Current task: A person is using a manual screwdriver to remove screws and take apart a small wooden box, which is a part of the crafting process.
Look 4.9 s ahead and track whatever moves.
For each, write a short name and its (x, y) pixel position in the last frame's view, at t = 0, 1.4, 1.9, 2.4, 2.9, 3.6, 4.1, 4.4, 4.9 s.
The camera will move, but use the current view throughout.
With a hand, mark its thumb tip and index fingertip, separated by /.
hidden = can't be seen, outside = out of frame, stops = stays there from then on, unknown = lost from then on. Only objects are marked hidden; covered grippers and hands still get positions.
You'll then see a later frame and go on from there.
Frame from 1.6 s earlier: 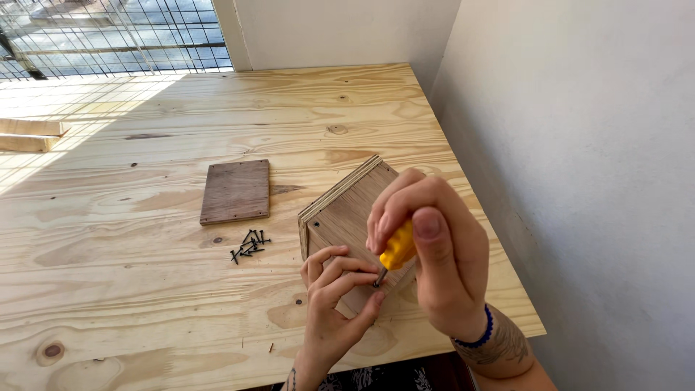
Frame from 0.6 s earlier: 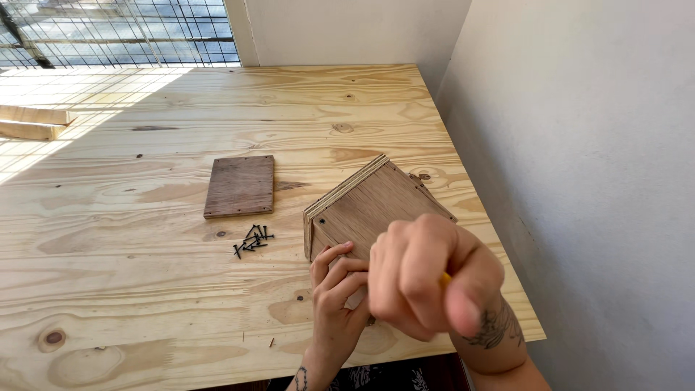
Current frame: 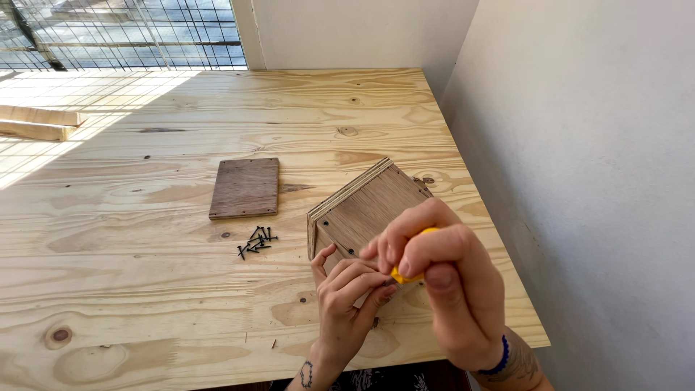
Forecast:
yellow-handled screwdriver: (413, 266) (424, 248) (424, 261) (435, 244) (462, 257) (447, 250) (443, 268) (450, 257) (414, 271)
left hand: (394, 282)/(395, 282) (392, 286)/(392, 292) (391, 282)/(394, 288) (399, 284)/(392, 284) (398, 284)/(394, 281) (422, 347)/(373, 300) (387, 286)/(395, 273) (390, 285)/(390, 279) (388, 284)/(389, 288)
right hand: (446, 260)/(399, 267) (406, 269)/(430, 226) (402, 262)/(435, 246) (445, 293)/(449, 261) (517, 243)/(482, 245) (521, 226)/(484, 261) (472, 260)/(446, 255) (516, 256)/(490, 305) (407, 284)/(420, 244)

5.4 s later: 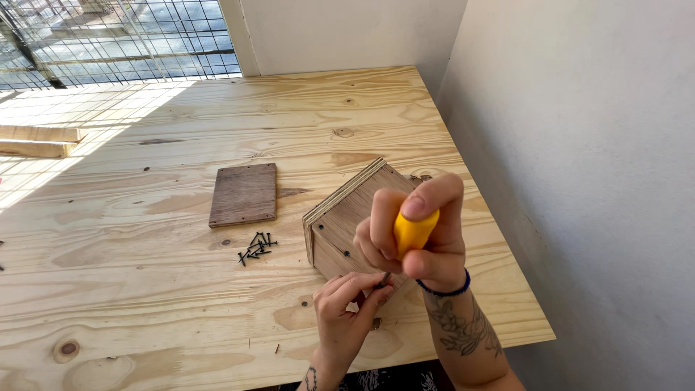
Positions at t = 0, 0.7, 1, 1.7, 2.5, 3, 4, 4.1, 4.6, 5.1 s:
yellow-handled screwdriver: (410, 236) (420, 251) (443, 250) (405, 274) (414, 245) (408, 259) (404, 255) (410, 262) (418, 250) (371, 211)
left hand: (392, 287)/(386, 281) (394, 285)/(383, 285) (389, 288)/(386, 282) (390, 289)/(389, 277) (384, 275)/(402, 254) (405, 277)/(401, 270) (401, 283)/(398, 269) (399, 291)/(397, 276) (390, 285)/(384, 276) (267, 245)/(269, 244)
right hand: (398, 247)/(406, 200) (381, 247)/(433, 230) (454, 310)/(478, 263) (406, 277)/(424, 264) (429, 245)/(424, 262) (421, 264)/(451, 259) (404, 254)/(448, 241) (423, 273)/(435, 265) (423, 264)/(403, 241) (383, 209)/(363, 194)

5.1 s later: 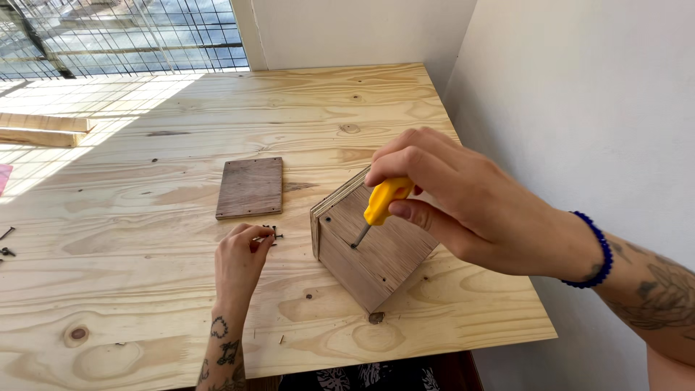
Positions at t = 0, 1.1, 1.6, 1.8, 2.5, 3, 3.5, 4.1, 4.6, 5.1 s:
yellow-handled screwdriver: (382, 202) (354, 233) (373, 203) (386, 201) (406, 202) (428, 209) (430, 201) (427, 190) (425, 189) (420, 183)
small wooden box: (382, 235) (370, 251) (378, 233) (383, 232) (387, 225) (396, 227) (401, 240) stops
black screw: (353, 247) hidden hidden (360, 234) (377, 238) (414, 244) (433, 247) (447, 259) (446, 265) (422, 265)
left hand: (273, 237)/(275, 237) (358, 241)/(358, 255) (364, 230)/(366, 232) (363, 233)/(362, 231) (383, 248)/(346, 235) (396, 256)/(363, 254) (430, 206)/(428, 207) (427, 207)/(452, 191) (424, 214)/(446, 210) (432, 204)/(453, 198)
right hand: (394, 201)/(374, 185) (385, 232)/(371, 265) (376, 137)/(403, 167) (437, 111)/(445, 169) (397, 198)/(427, 197) (406, 194)/(438, 179) (476, 186)/(424, 227) (466, 170)/(462, 208) (438, 206)/(416, 200) (419, 183)/(391, 175)

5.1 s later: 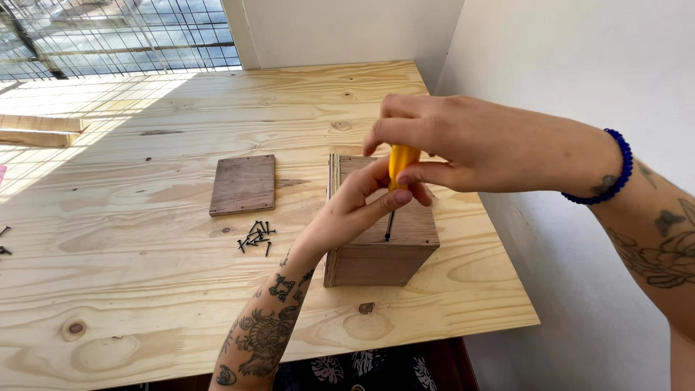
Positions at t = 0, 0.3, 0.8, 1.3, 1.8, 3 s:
yellow-handled screwdriver: (400, 172) (400, 177) (407, 175) (409, 171) (409, 170) (413, 177)
left hand: (411, 191)/(432, 186) (412, 190)/(415, 184) (415, 196)/(412, 172) (398, 189)/(422, 163) (403, 186)/(424, 162) (396, 239)/(371, 217)
right hand: (397, 172)/(373, 165) (386, 146)/(425, 138) (407, 165)/(427, 172) (408, 166)/(419, 168) (392, 152)/(410, 145) (406, 189)/(411, 181)

